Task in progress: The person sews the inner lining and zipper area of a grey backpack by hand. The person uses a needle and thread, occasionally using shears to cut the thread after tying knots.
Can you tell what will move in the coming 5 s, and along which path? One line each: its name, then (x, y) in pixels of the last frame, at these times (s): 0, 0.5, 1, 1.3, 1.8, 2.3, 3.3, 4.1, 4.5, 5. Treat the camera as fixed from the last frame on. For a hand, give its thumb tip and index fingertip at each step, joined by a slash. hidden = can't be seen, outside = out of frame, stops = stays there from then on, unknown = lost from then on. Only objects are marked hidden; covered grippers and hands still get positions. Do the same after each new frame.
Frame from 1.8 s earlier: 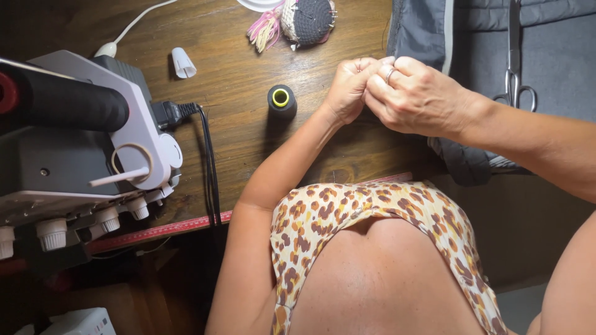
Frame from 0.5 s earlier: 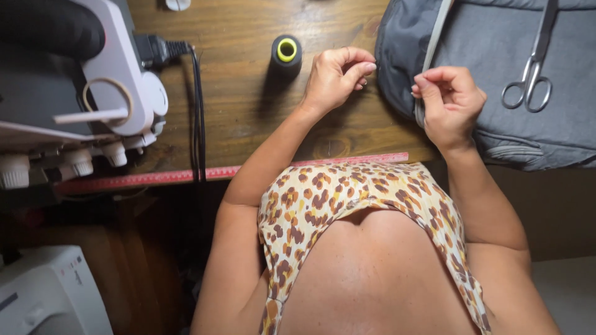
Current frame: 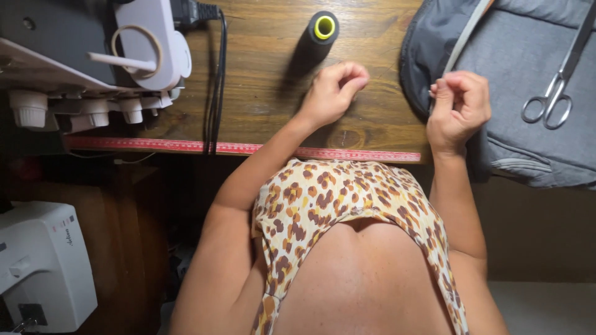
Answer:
black thread spool with yellow core: (322, 31) (322, 31) (312, 63) (315, 62) (321, 61) stops
sewing needle: (430, 92) (409, 70) (381, 41) (361, 19) outside (357, 6) (360, 11) (356, 16) (355, 18) hidden
length of black thread: hidden hidden hidden hidden (339, 11) (353, 13) (357, 18) stops
left hand: (364, 80)/(365, 84) (292, 78)/(282, 47) (320, 75)/(323, 38) (338, 72)/(337, 70) (334, 14)/(336, 4) (349, 21)/(348, 7) (355, 26)/(354, 17) (354, 23)/(354, 19) (353, 22)/(353, 17) (352, 22)/(357, 12)
right hand: (447, 78)/(447, 83) (325, 76)/(332, 46) (346, 72)/(350, 75) (360, 44)/(364, 50) (344, 16)/(345, 20) (360, 2)/outside (371, 1)/(368, 14) (359, 18)/(363, 22) (354, 20)/(360, 23) (355, 19)/(361, 21)

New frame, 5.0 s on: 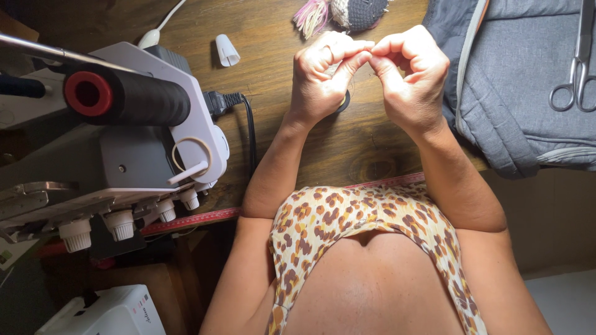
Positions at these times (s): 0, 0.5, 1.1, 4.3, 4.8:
length of black thread: (369, 51) (371, 53) (388, 47) (413, 90) (410, 102)
left hand: (367, 54)/(371, 45) (367, 55)/(371, 47) (357, 49)/(357, 37) (401, 93)/(406, 88) (403, 101)/(400, 103)
right hand: (369, 50)/(377, 52) (371, 50)/(378, 52) (433, 49)/(434, 58) unknown

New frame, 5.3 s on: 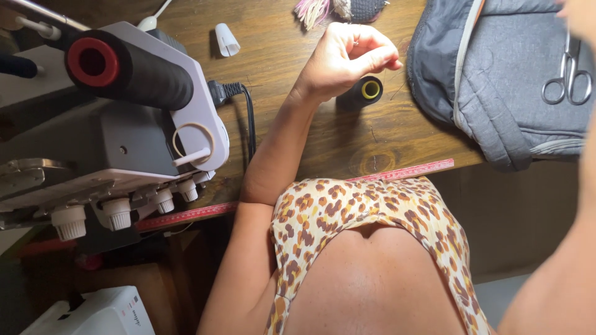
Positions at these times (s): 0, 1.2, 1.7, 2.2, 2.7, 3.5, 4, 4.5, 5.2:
metal shears: (569, 61) (560, 88) (467, 124) (447, 106) (440, 104) (310, 49) (300, 60) stops
length of black thread: (406, 61) (491, 50) (497, 54) (499, 46) (497, 47) (509, 51) (499, 44) (498, 42) (494, 41)
left hand: (395, 51)/(397, 58) (415, 24)/(416, 31) (420, 26)/(419, 32) (422, 28)/(417, 36) (421, 22)/(414, 34) (416, 26)/(422, 25) (406, 22)/(407, 28) (421, 27)/(426, 28) (429, 29)/(427, 33)
right hand: (553, 12)/outside (536, 132)/(558, 106) (454, 187)/(467, 140) (442, 152)/(449, 115) (445, 152)/(451, 115) (338, 104)/(338, 103) (372, 162)/(369, 172) (436, 92)/(434, 91) (399, 72)/(393, 57)

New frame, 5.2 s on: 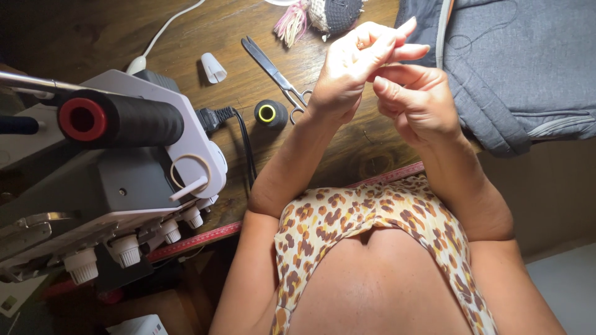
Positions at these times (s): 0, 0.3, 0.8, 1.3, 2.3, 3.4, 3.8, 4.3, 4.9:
left hand: (397, 41)/(397, 43) (395, 41)/(394, 46) (395, 42)/(397, 47) (396, 47)/(400, 50) (418, 67)/(423, 67) (413, 61)/(418, 64) (419, 67)/(425, 72) (415, 62)/(421, 67) (418, 64)/(423, 67)
right hand: (377, 83)/(370, 68) (376, 90)/(376, 86) (396, 73)/(380, 73) (388, 84)/(390, 88) (465, 56)/(459, 49) (422, 95)/(451, 110) (428, 106)/(454, 118) (417, 112)/(447, 86) (438, 99)/(439, 99)

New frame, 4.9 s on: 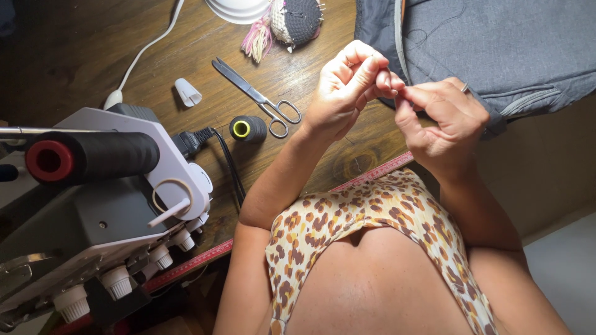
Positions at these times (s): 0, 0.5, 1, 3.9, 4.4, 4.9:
grey backpack: (489, 54) (489, 54) (489, 54) (489, 54) (444, 87) (436, 83)
sewing needle: hidden hidden hidden hidden (383, 104) (380, 85)
length of black thread: (420, 43) (417, 42) (418, 41) hidden (465, 93) (465, 92)
left hand: (376, 63)/(382, 65) (377, 64)/(382, 66) (378, 62)/(382, 66) (358, 135)/(357, 138) (369, 65)/(355, 75) (372, 72)/(375, 74)

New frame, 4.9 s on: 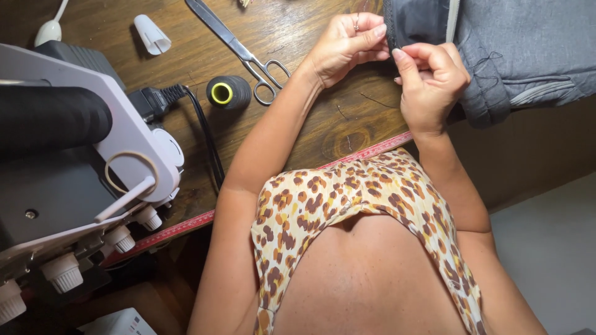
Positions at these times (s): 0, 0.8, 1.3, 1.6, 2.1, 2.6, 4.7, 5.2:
length of black thread: (487, 68) (484, 68) (483, 70) (481, 69) (483, 68) (484, 69) hidden (440, 29)
left hand: (385, 32)/(386, 34) (386, 39)/(384, 37) (384, 38)/(383, 37) (385, 37)/(381, 37) (386, 37)/(381, 34) (387, 34)/(385, 37) (397, 55)/(379, 28) (394, 53)/(371, 31)
right hand: (398, 48)/(405, 52) (397, 49)/(401, 53) (395, 47)/(398, 53) (397, 46)/(399, 49) (388, 41)/(401, 41) (403, 50)/(405, 51) unknown

